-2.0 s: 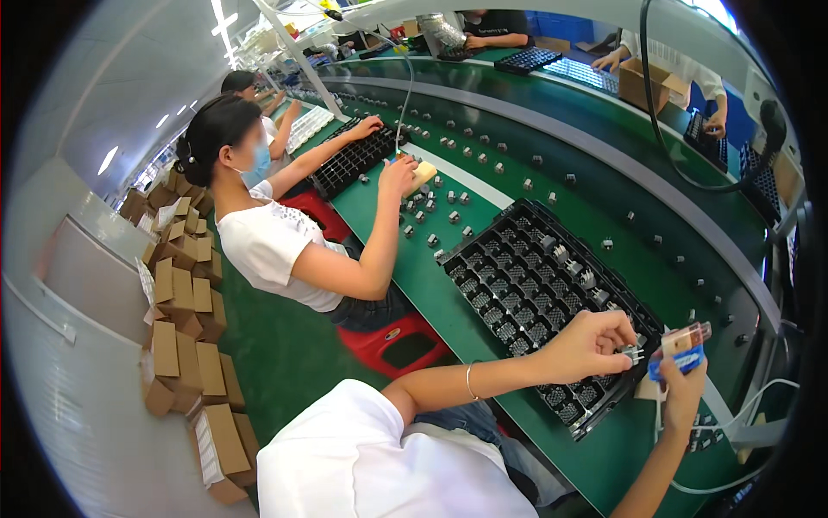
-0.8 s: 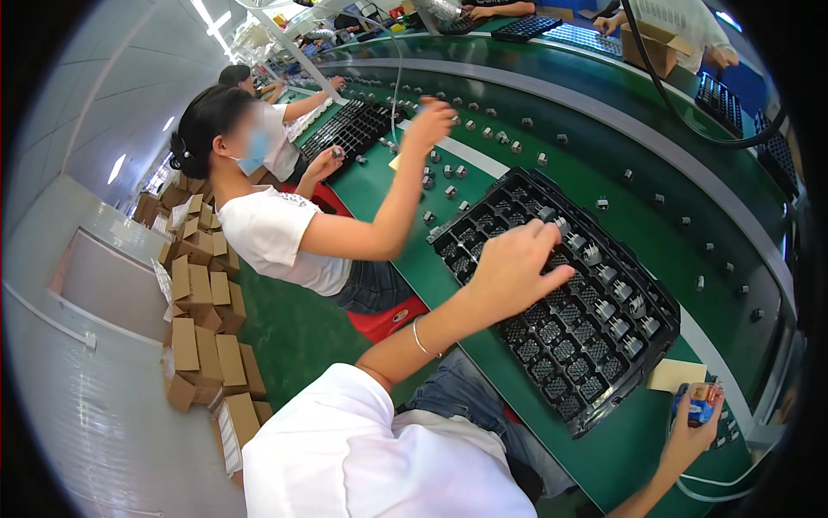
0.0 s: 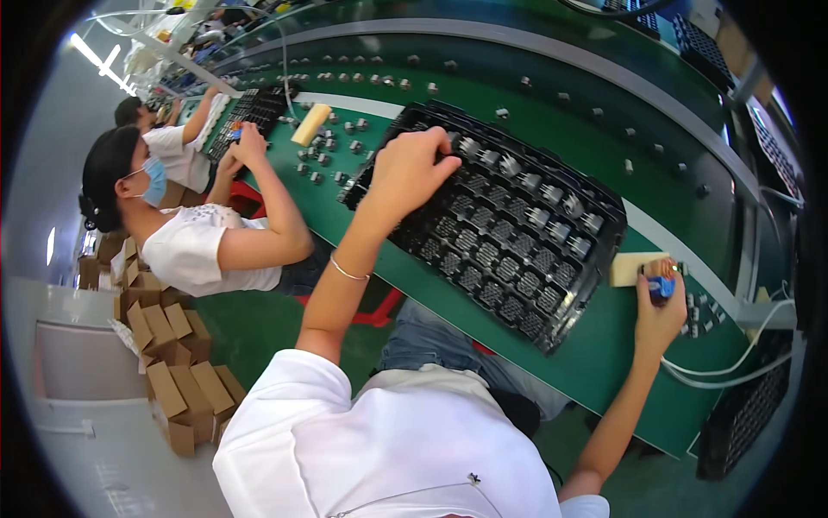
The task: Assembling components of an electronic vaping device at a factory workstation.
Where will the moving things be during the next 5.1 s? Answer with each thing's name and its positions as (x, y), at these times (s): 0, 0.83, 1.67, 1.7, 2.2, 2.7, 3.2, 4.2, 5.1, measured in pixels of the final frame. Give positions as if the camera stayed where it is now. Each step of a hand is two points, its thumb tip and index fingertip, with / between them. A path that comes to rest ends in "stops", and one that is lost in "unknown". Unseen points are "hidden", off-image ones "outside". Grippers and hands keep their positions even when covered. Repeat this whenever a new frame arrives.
blue and clear corded vape tester: (660, 282) (655, 271) (667, 181) (666, 179) (668, 187) (646, 223) (620, 242) (618, 309) (696, 312)
small grey pronged vape component: hidden hidden (461, 135) (463, 136) (547, 177) (601, 232) (599, 237) (579, 297) hidden
left hand: (457, 163)/(441, 156) (441, 131)/(420, 130) (432, 122)/(427, 124) (444, 128)/(442, 128) (539, 164)/(563, 167) (596, 237)/(588, 216) (588, 251)/(580, 228) (563, 304)/(568, 278) (478, 164)/(440, 150)
right hand: (646, 276)/(670, 267) (637, 276)/(662, 266) (650, 188)/(669, 175) (651, 189)/(671, 172) (657, 191)/(670, 177) (653, 210)/(645, 187) (628, 235)/(625, 214) (623, 306)/(619, 268) (683, 298)/(700, 288)

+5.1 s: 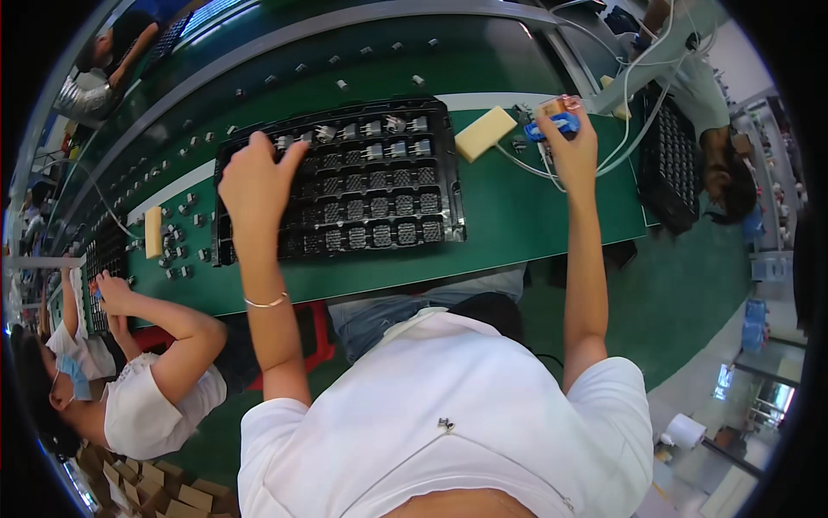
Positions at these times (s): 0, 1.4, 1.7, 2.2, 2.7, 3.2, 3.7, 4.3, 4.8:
blue and clear corded vape tester: (554, 120) (483, 72) (455, 51) (489, 120) (483, 137) (518, 120) (502, 126) (488, 82) (480, 52)
small grey pronged vape component: hidden (335, 134) (351, 136) (448, 139) (452, 151) hidden hidden hidden hidden
small grey pronged vape component: hidden hidden hidden hidden hidden hidden (299, 137) (353, 140) (424, 130)
left hand: (307, 146)/(271, 160) (320, 127)/(329, 126) (331, 128)/(368, 120) (451, 146)/(441, 128) (461, 160)/(444, 143) (310, 134)/(277, 150) (303, 137)/(280, 144) (351, 137)/(356, 128) (421, 137)/(413, 125)
right hand: (535, 119)/(544, 105) (469, 81)/(482, 68) (451, 69)/(463, 61) (486, 122)/(473, 105) (481, 136)/(459, 123) (502, 125)/(515, 108) (488, 134)/(500, 113) (475, 93)/(488, 78) (469, 62)/(475, 49)

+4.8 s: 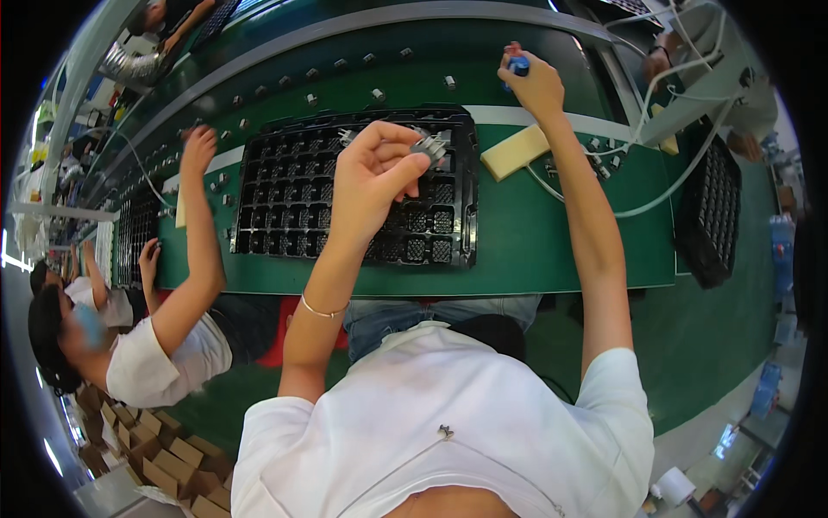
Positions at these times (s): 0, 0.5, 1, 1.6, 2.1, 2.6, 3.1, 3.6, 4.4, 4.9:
blue and clear corded vape tester: (516, 62) (496, 136) (552, 133) (532, 143) (545, 135) (529, 144) (531, 145) (523, 96) (492, 137) (490, 161)
small grey pronged vape component: (430, 149) (455, 149) hidden hidden hidden hidden hidden hidden hidden hidden
small grey pronged vape component: (348, 136) (348, 136) hidden hidden (362, 153) (384, 176) (376, 173) (387, 165) (447, 156) (460, 173)
left hand: (425, 157)/(419, 143) (457, 158)/(446, 147) (356, 136)/(318, 145) (344, 132)/(325, 139) (350, 139)/(355, 143) (370, 155)/(392, 163) (358, 152)/(392, 161) (379, 158)/(398, 149) (455, 172)/(435, 151) (469, 198)/(449, 172)
right hand: (503, 72)/(511, 58) (479, 145)/(470, 120) (534, 133)/(545, 119) (516, 152)/(536, 130) (527, 144)/(541, 133) (519, 153)/(533, 136) (519, 154)/(532, 134) (508, 109)/(521, 92) (477, 150)/(469, 121) (481, 172)/(466, 146)

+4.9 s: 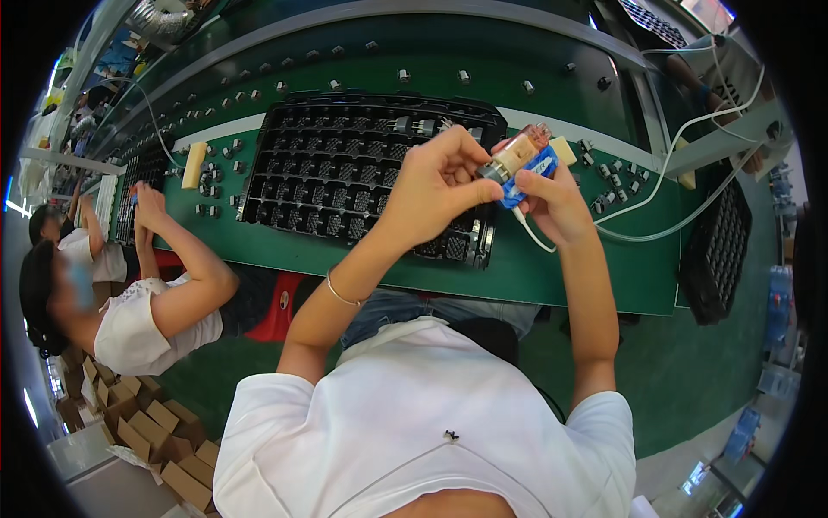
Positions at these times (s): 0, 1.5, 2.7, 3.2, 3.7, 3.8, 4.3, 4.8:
blue and clear corded vape tester: (524, 166) (572, 152) (564, 153) (561, 149) (558, 153) (559, 145) (558, 154) (559, 125)
small grey pronged vape component: (401, 124) hidden (438, 157) (443, 204) (440, 212) (441, 215) (428, 217) (418, 196)
left hand: (498, 198)/(482, 169) (406, 120)/(376, 125) (434, 166)/(427, 143) (443, 216)/(439, 191) (441, 225)/(440, 199) (440, 226)/(440, 200) (427, 227)/(427, 201) (421, 205)/(424, 184)
right hand: (515, 176)/(502, 147) (554, 156)/(574, 144) (551, 161)/(568, 149) (548, 159)/(563, 153) (544, 158)/(562, 159) (543, 154)/(562, 155) (545, 162)/(563, 158) (543, 133)/(560, 133)

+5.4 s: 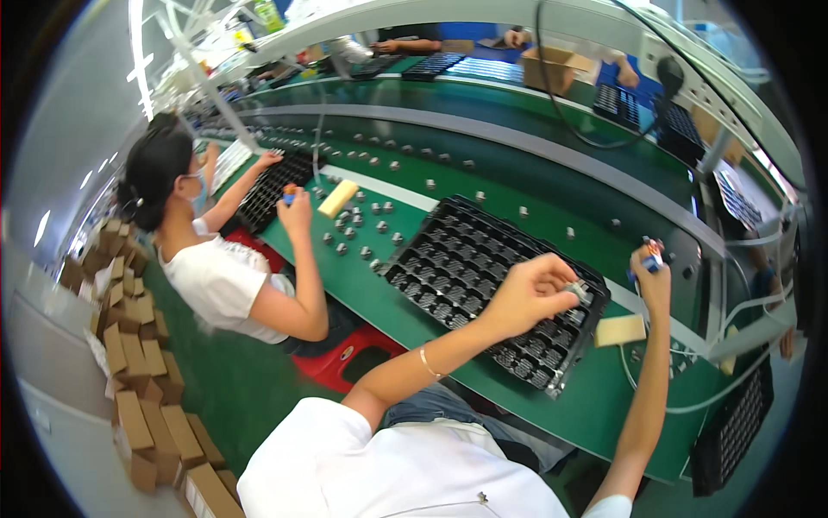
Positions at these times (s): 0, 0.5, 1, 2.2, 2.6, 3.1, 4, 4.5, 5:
blue and clear corded vape tester: (649, 259) (615, 299) (644, 318) (633, 329) (642, 302) (641, 252) (615, 314) (653, 326) (634, 328)
small grey pronged vape component: (578, 293) (590, 300) (620, 309) hidden hidden hidden hidden hidden hidden
small grey pronged vape component: hidden hidden hidden (552, 270) (557, 260) (562, 259) (594, 310) hidden hidden
left hand: (574, 299)/(573, 282) (588, 308)/(587, 296) (575, 307)/(559, 293) (551, 270)/(533, 263) (549, 261)/(540, 260) (555, 250)/(557, 253) (595, 313)/(586, 299) (550, 297)/(519, 287) (550, 288)/(538, 279)
right hand: (634, 261)/(636, 268) (613, 300)/(605, 283) (641, 318)/(639, 303) (619, 332)/(638, 322) (628, 304)/(646, 293) (635, 262)/(645, 255) (616, 313)/(604, 297) (642, 323)/(658, 313) (620, 330)/(640, 319)

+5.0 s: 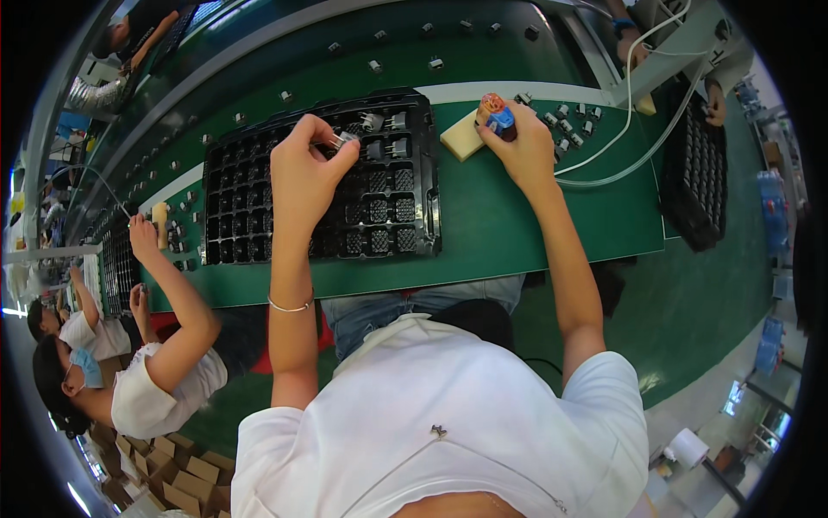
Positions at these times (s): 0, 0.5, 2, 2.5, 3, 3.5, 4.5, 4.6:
blue and clear corded vape tester: (497, 117) (497, 116) (451, 113) (510, 112) (491, 123) (496, 116) (493, 83) (488, 56)
small grey pronged vape component: (345, 141) (344, 136) (411, 130) hidden hidden hidden hidden hidden
small grey pronged vape component: (373, 122) (373, 122) (373, 122) (373, 122) (369, 129) (365, 139) (352, 137) (356, 134)
left hand: (351, 144)/(331, 145) (358, 142)/(342, 131) (417, 141)/(401, 131) (364, 120)/(325, 133) (374, 121)/(352, 123) (353, 130)/(346, 139) (334, 124)/(366, 116) (342, 123)/(373, 113)
right hand: (481, 128)/(498, 103) (483, 128)/(498, 105) (436, 121)/(426, 108) (492, 112)/(505, 98) (475, 134)/(494, 108) (480, 128)/(497, 105) (471, 92)/(487, 77) (470, 70)/(484, 60)

